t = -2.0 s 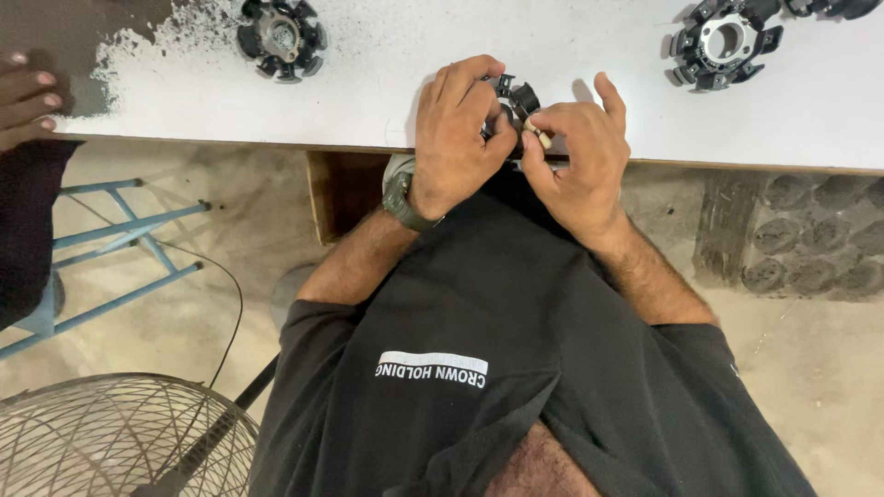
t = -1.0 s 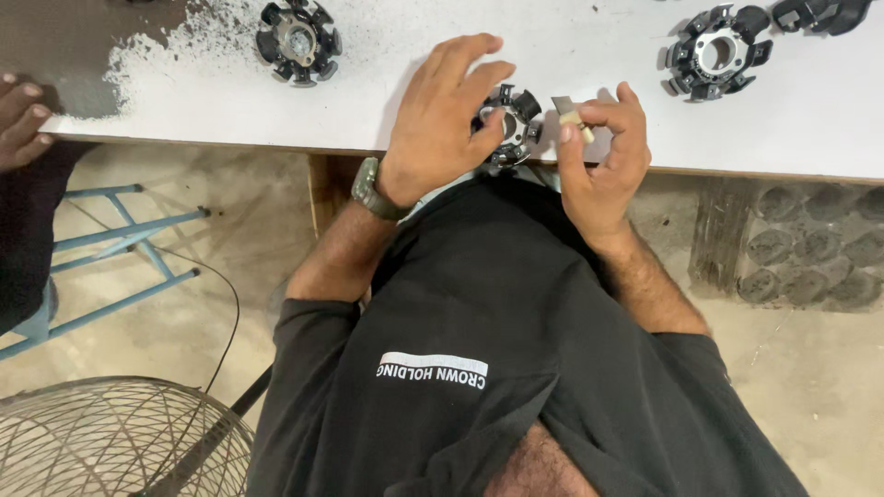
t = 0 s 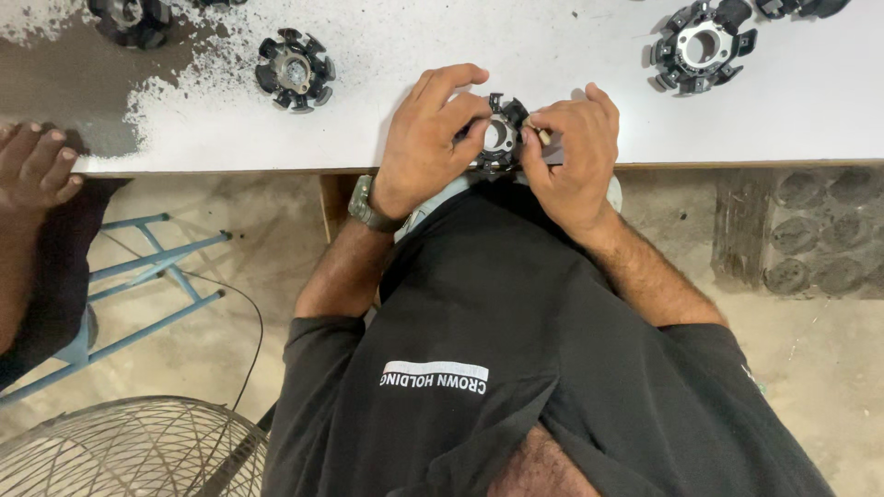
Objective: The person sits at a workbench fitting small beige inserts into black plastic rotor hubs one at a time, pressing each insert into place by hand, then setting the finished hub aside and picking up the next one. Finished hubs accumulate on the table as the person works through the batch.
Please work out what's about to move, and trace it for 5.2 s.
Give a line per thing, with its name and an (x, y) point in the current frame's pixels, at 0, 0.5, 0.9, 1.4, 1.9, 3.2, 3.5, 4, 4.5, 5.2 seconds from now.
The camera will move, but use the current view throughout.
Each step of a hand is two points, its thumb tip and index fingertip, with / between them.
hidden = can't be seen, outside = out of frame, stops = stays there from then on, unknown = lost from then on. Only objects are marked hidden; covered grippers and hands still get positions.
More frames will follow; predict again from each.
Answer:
small blade with beige taped handle: (539, 134) (527, 136) (513, 148) (512, 179) (515, 192) (518, 235) (522, 253) (569, 202) (624, 178) (623, 196)
black spoked hub with metal centre: (493, 134) (491, 131) (482, 142) (486, 181) (489, 195) (502, 246) (508, 265) (541, 212) (598, 196) (592, 200)
black spoked hub with metal centre: (294, 70) (294, 70) (294, 70) (294, 70) (294, 70) (294, 70) (294, 70) (294, 70) (437, 176) (494, 219)
left hand: (482, 122)/(482, 112) (482, 113)/(484, 99) (471, 130)/(471, 119) (478, 160)/(476, 152) (477, 180)/(475, 173) (492, 230)/(491, 227) (497, 245)/(497, 243) (426, 186)/(412, 174) (454, 211)/(407, 152) (510, 245)/(491, 192)
right hand: (530, 130)/(537, 120) (518, 134)/(525, 126) (505, 144)/(509, 134) (505, 171)/(508, 168) (511, 187)/(512, 185) (517, 234)/(519, 239) (520, 249)/(521, 254) (559, 191)/(563, 191) (623, 184)/(628, 176) (616, 199)/(629, 196)

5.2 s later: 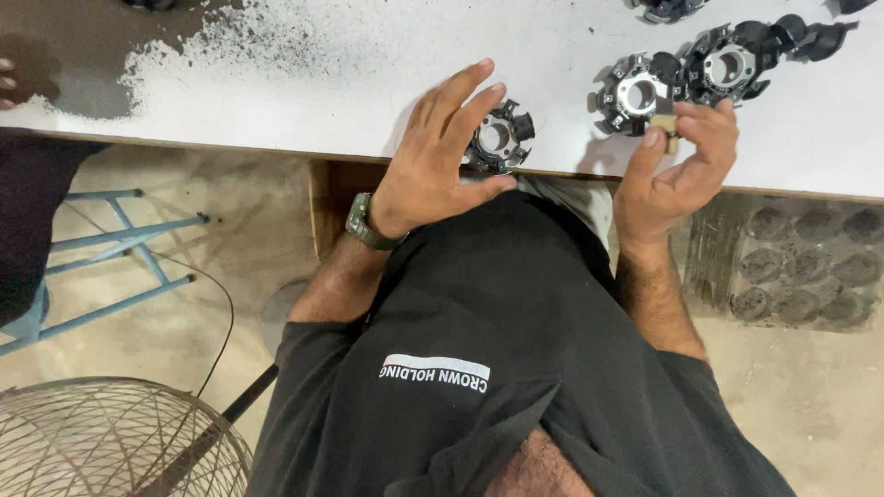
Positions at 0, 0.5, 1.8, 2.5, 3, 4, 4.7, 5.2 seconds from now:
small blade with beige taped handle: (666, 121) (533, 135) (529, 132) (519, 145) (528, 140) stops
left hand: (511, 184)/(497, 93) (471, 148)/(461, 142) (489, 136)/(490, 117) (492, 134)/(491, 123) (494, 128)/(490, 117) stops
right hand: (654, 128)/(676, 119) (526, 139)/(535, 126) (521, 133)/(532, 124) (520, 154)/(525, 139) (521, 145)/(530, 133) (524, 140)/(535, 128) stops

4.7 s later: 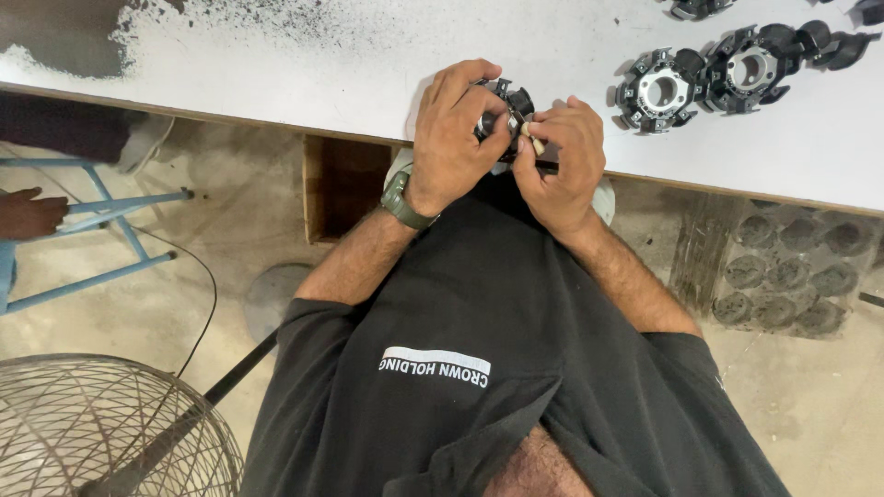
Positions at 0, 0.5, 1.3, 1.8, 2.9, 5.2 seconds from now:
small blade with beige taped handle: (532, 135) (532, 134) (490, 141) (499, 116) (517, 101) (517, 101)
black spoked hub with metal centre: (503, 123) (501, 120) (486, 128) (474, 109) (468, 94) (437, 54)
bunch of small black plastic bobbins: (843, 32) (843, 32) (843, 32) (843, 32) outside outside
left hand: (501, 120)/(496, 113) (499, 118)/(493, 113) (481, 132)/(478, 129) (461, 106)/(459, 103) (464, 99)/(460, 90) (474, 82)/(471, 68)
right hand: (525, 137)/(535, 129) (524, 134)/(533, 124) (508, 154)/(521, 143) (519, 143)/(543, 112) outside outside

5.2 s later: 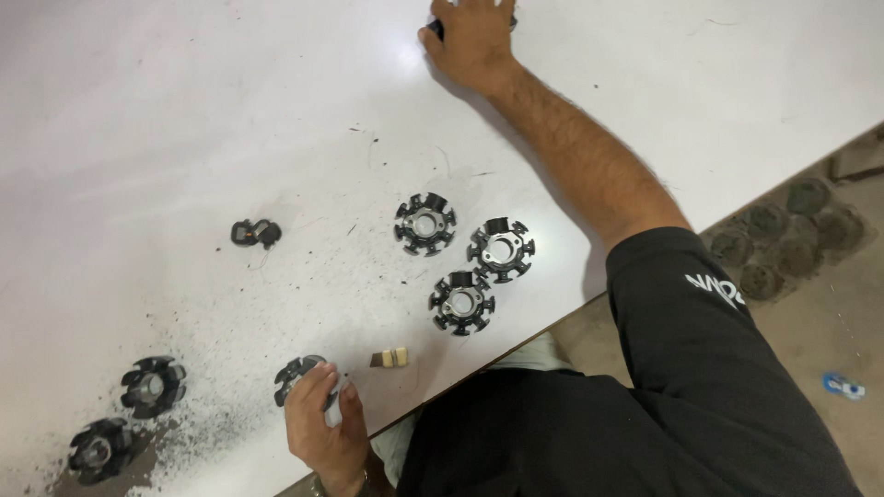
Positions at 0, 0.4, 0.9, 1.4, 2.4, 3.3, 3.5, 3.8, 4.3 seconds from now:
small blade with beige taped handle: (391, 358) (391, 358) (391, 358) (387, 356) (432, 319) (429, 331) (436, 338) (436, 378) (437, 384)
black spoked hub with metal centre: (305, 385) (305, 385) (295, 395) (227, 411) (187, 469) stops
bunch of small black plastic bobbins: (463, 25) (462, 96) hidden hidden hidden hidden hidden hidden hidden
small black plastic bobbin: (243, 233) (243, 233) (243, 233) (243, 233) (390, 354) (421, 352) (414, 361) stops
left hand: (345, 378)/(334, 376) (347, 379)/(340, 377) (327, 398)/(317, 392) (292, 358)/(247, 338) (391, 365)/(378, 340) (407, 392)/(401, 384) (404, 397)/(393, 391) stops
right hand: (415, 35)/(429, 12) (426, 116)/(434, 95) (608, 29)/(609, 20) (402, 371)/(390, 352) (449, 339)/(429, 339) (428, 372)/(429, 354) (433, 370)/(423, 364) (434, 384)/(431, 382) (431, 386)/(424, 389)

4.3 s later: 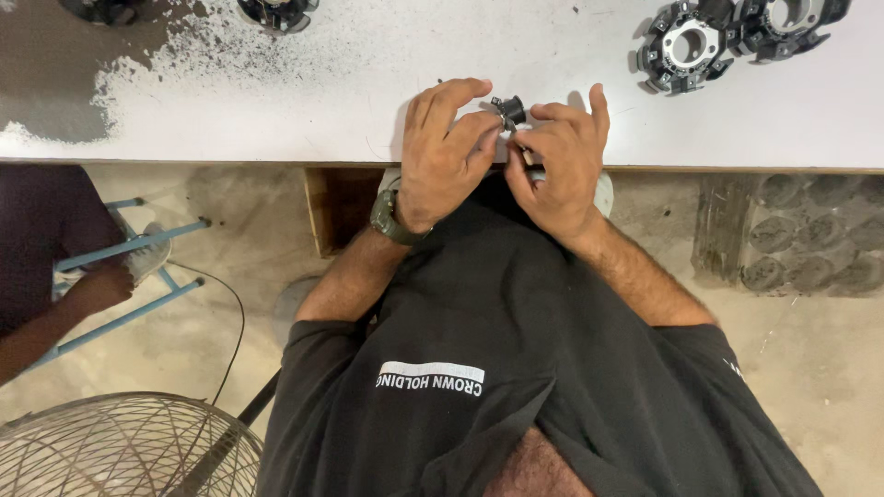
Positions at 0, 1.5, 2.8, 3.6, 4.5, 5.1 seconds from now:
small blade with beige taped handle: (521, 146) (508, 143) (539, 91) (527, 141) (523, 159) (583, 105)
small black plastic bobbin: (510, 112) (501, 112) (523, 109) (506, 117) (490, 119) (606, 59)
left hand: (492, 132)/(492, 119) (488, 130)/(488, 122) (480, 130)/(482, 121) (483, 130)/(477, 123) (485, 133)/(479, 126) (471, 7)/outside
right hand: (514, 145)/(520, 136) (514, 142)/(507, 141) (512, 138)/(527, 114) (517, 148)/(523, 139) (512, 151)/(516, 147) (570, 110)/(576, 97)

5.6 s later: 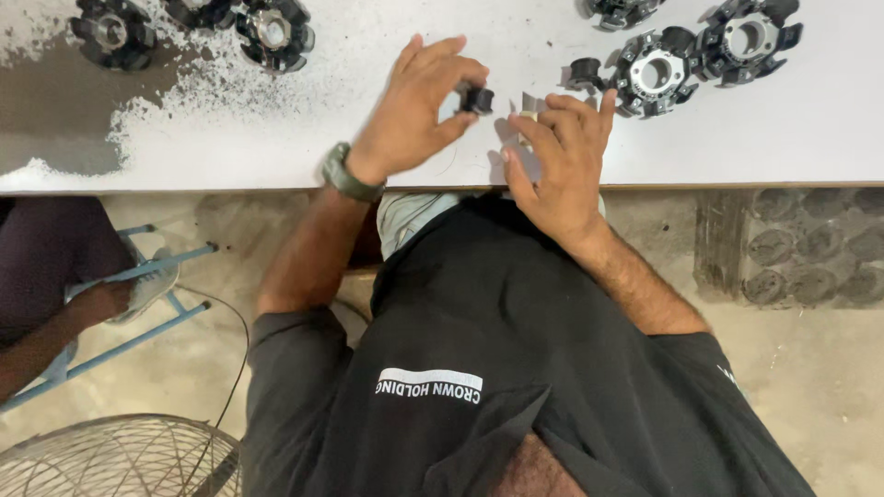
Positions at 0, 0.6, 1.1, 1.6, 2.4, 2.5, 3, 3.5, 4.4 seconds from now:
small blade with beige taped handle: (529, 110) (525, 119) (511, 171) (512, 176) (507, 174) (509, 168) (520, 140) (531, 111) (513, 120)
small black plastic bobbin: (477, 99) (498, 138) (496, 139) (494, 140) (493, 145) (493, 144) (495, 142) (498, 138) (496, 150)
left hand: (466, 109)/(477, 78) (473, 151)/(481, 136) (479, 161)/(477, 150) (476, 158)/(476, 150) (476, 159)/(475, 153) (477, 158)/(476, 153) (478, 159)/(478, 152) (472, 146)/(471, 131) (483, 152)/(482, 144)
right hand: (511, 153)/(514, 125) (504, 157)/(515, 137) (508, 172)/(515, 162) (505, 171)/(505, 164) (504, 171)/(504, 169) (502, 173)/(503, 173) (505, 167)/(496, 166) (504, 161)/(516, 128) (501, 166)/(509, 141)

